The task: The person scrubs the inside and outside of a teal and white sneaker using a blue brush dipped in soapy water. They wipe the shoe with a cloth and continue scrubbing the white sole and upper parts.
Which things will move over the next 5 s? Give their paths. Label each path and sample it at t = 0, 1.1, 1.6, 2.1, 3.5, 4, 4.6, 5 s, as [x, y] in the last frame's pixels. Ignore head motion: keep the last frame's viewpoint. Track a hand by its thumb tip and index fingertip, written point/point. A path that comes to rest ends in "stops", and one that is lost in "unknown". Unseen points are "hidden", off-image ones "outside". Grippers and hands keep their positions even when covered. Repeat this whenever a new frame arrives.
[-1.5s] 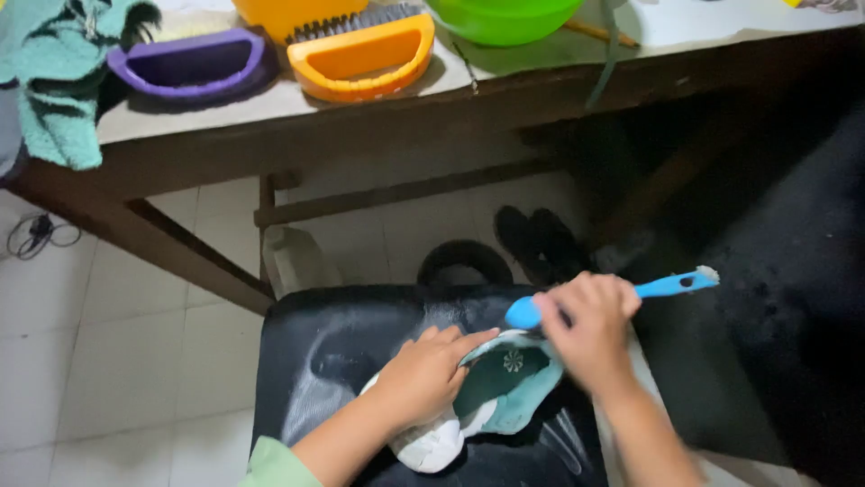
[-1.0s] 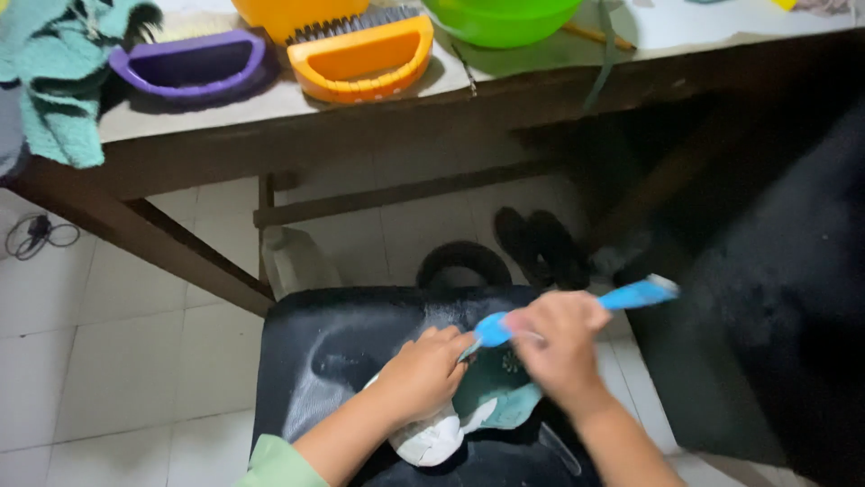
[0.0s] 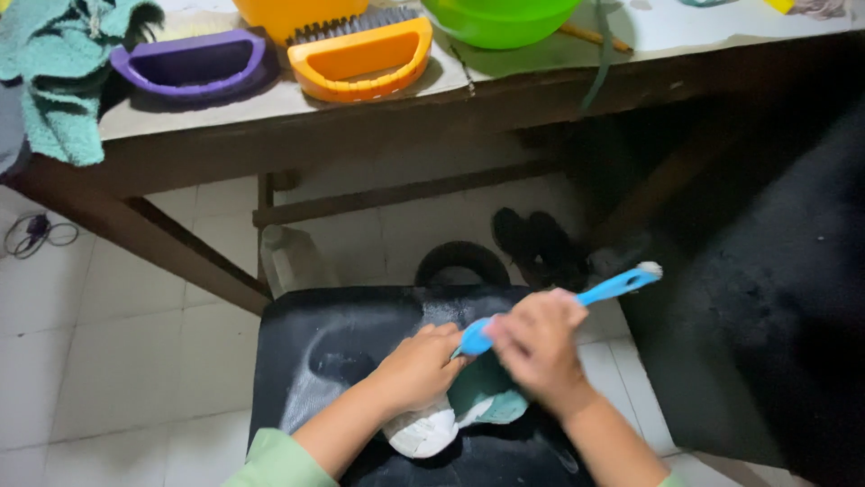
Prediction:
teal and white sneaker: [453, 395] [459, 396] [454, 366] [472, 381] [473, 401] stops
blue long-handled brush: [557, 307] [537, 277] [572, 283] [570, 277] [554, 299] [583, 280] [553, 282] [543, 280]
left hand: [466, 357]/[463, 368] [465, 354]/[468, 364] [467, 327]/[480, 318] [482, 339]/[504, 319] [489, 351]/[485, 361] [488, 348]/[485, 362] stops
right hand: [491, 331]/[498, 327] [478, 320]/[485, 324] [519, 326]/[536, 328] [516, 316]/[528, 317] [514, 360]/[518, 360] [527, 321]/[531, 324] [509, 319]/[516, 325] [498, 318]/[505, 322]

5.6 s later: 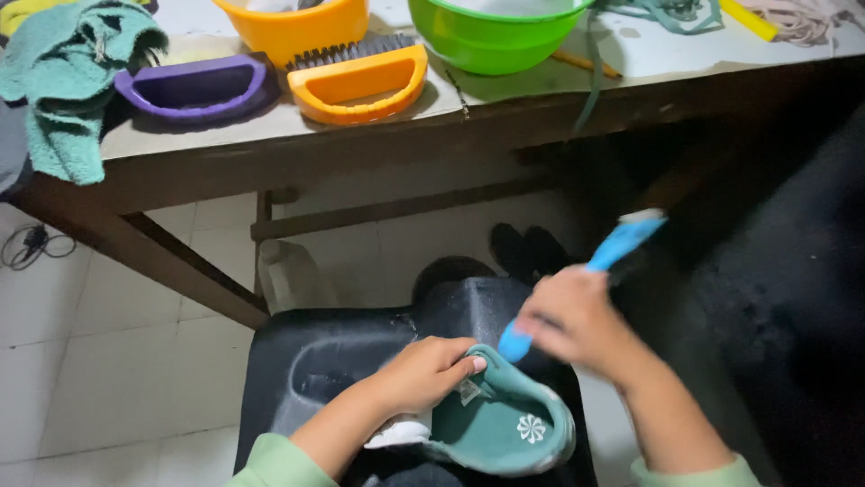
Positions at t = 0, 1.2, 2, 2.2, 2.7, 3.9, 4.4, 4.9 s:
teal and white sneaker: [464, 415] [415, 364] [406, 358] stops
blue long-handled brush: [576, 283] [581, 274] [546, 295] [586, 296] [603, 287] [573, 286] [547, 300] [548, 312]
left hand: [480, 360]/[473, 377] [433, 315]/[454, 298] [425, 308]/[451, 286] [416, 311]/[438, 291] [418, 306]/[425, 301] [424, 317]/[451, 298] stops
right hand: [517, 325]/[524, 327] [517, 305]/[530, 307] [483, 337]/[497, 336] [530, 319]/[537, 323] [529, 314]/[537, 314] [520, 299]/[532, 303] [499, 325]/[512, 328] [490, 347]/[506, 349]

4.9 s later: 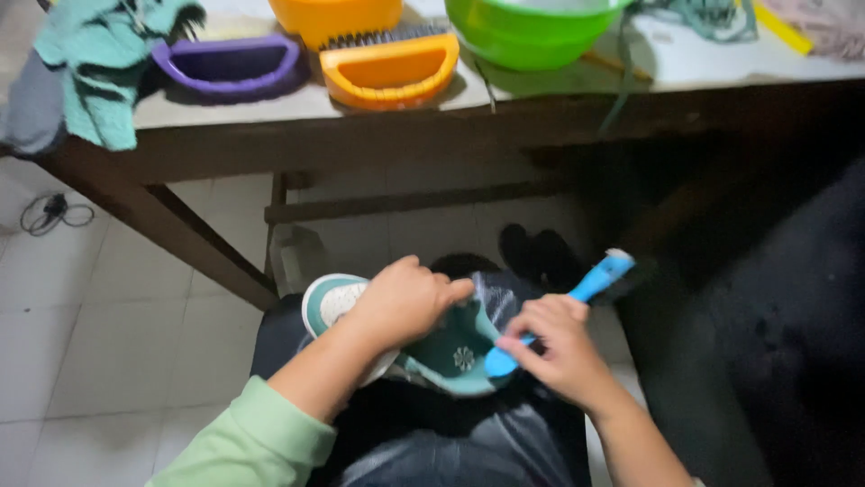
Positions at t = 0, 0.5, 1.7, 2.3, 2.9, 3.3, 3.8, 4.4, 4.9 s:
teal and white sneaker: [415, 350] [418, 347] [399, 353] [447, 336] [473, 254] [491, 240] [480, 257] [466, 292] [458, 336]
blue long-handled brush: [560, 311] [620, 295] [626, 298] [574, 311] [628, 188] outside outside [636, 172] [542, 322]
left hand: [438, 314]/[467, 288] [440, 294]/[464, 279] [423, 296]/[406, 296] [452, 334]/[447, 303] [463, 280]/[444, 272] [480, 264]/[451, 265] [474, 273]/[433, 277] [460, 309]/[469, 299] [464, 362]/[465, 365]
right hand: [498, 342]/[514, 345] [551, 305]/[567, 311] [567, 290]/[577, 300] [520, 317]/[514, 325] [540, 147]/[539, 147] outside/[553, 1] outside/[571, 0] [563, 139]/[560, 129] [488, 325]/[499, 334]

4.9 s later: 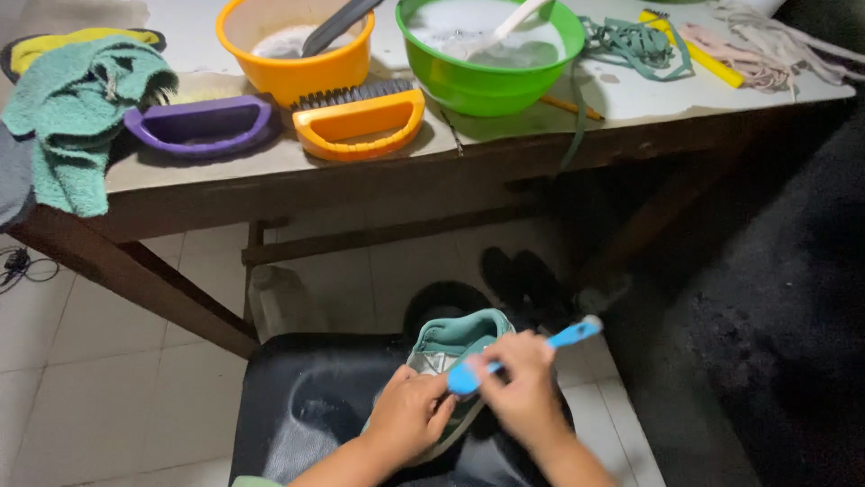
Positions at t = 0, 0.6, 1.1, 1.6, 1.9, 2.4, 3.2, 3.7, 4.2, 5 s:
blue long-handled brush: [524, 353] [560, 348] [560, 351] [553, 355] [558, 351] [532, 364] [543, 362] [562, 357] [575, 352] [553, 363]
left hand: [451, 399]/[452, 402] [461, 399]/[480, 389] [462, 399]/[472, 394] [462, 399]/[479, 393] [462, 401]/[468, 399] [460, 403]/[468, 400] [467, 406]/[479, 395] [471, 406]/[484, 392] [465, 405]/[480, 393] [462, 406]/[462, 409]
right hand: [472, 361]/[484, 368] [518, 343]/[524, 358] [516, 343]/[522, 360] [505, 350]/[514, 368] [512, 343]/[520, 365] [484, 365]/[498, 383] [498, 356]/[507, 375] [518, 347]/[527, 365] [529, 338]/[540, 357] [490, 363]/[505, 385]

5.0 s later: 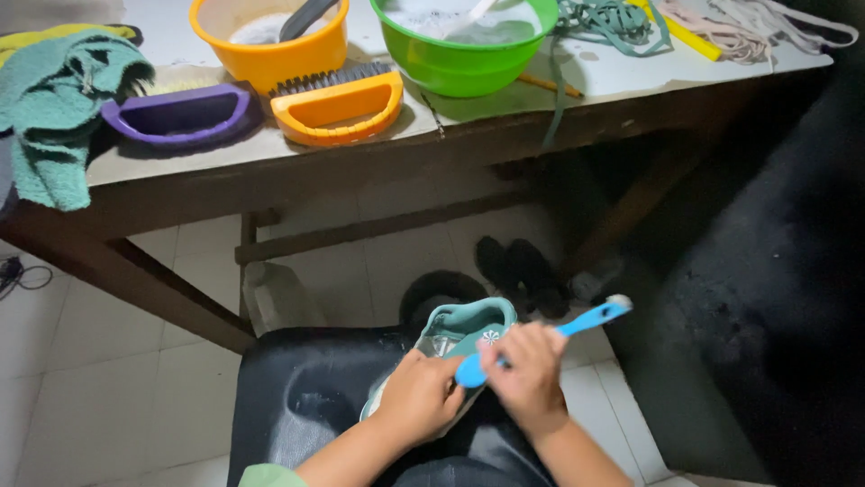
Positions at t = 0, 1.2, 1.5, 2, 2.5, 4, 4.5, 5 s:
teal and white sneaker: [443, 360] [464, 366] [450, 369] [442, 374] [442, 369] [450, 362] [442, 364] [444, 366]
blue long-handled brush: [543, 340] [595, 307] [590, 311] [591, 313] [581, 332] [598, 326] [568, 323] [566, 322]
left hand: [457, 387]/[457, 390] [486, 378]/[489, 375] [474, 381]/[478, 380] [470, 385]/[452, 402] [475, 384]/[459, 394] [473, 395]/[480, 371] [473, 398]/[471, 389] [473, 394]/[468, 396]
right hand: [482, 342]/[498, 363] [529, 308]/[539, 329] [527, 311]/[539, 334] [534, 315]/[546, 332] [521, 330]/[541, 360] [523, 326]/[544, 349] [506, 331]/[523, 352] [508, 327]/[523, 352]

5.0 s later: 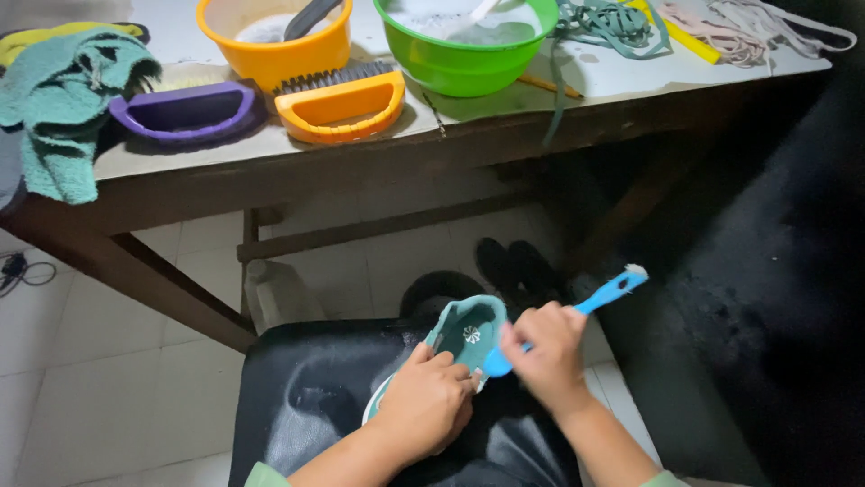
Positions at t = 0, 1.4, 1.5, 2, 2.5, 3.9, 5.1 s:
teal and white sneaker: [443, 363] [437, 350] [438, 348] [440, 293] [461, 287] [447, 385] [446, 384]
blue long-handled brush: [565, 319] [572, 306] [547, 315] [556, 259] [598, 13] [557, 327] [592, 303]
left hand: [472, 390]/[467, 392] [449, 374]/[441, 382] [444, 369]/[439, 374] [426, 326]/[429, 334] [446, 322]/[423, 339] [460, 410]/[464, 413] [464, 409]/[450, 423]
right hand: [508, 325]/[522, 349] [512, 293]/[534, 307] [500, 293]/[507, 301] [494, 267]/[461, 244] [534, 24]/[501, 37] [489, 348]/[513, 361] [522, 320]/[536, 334]

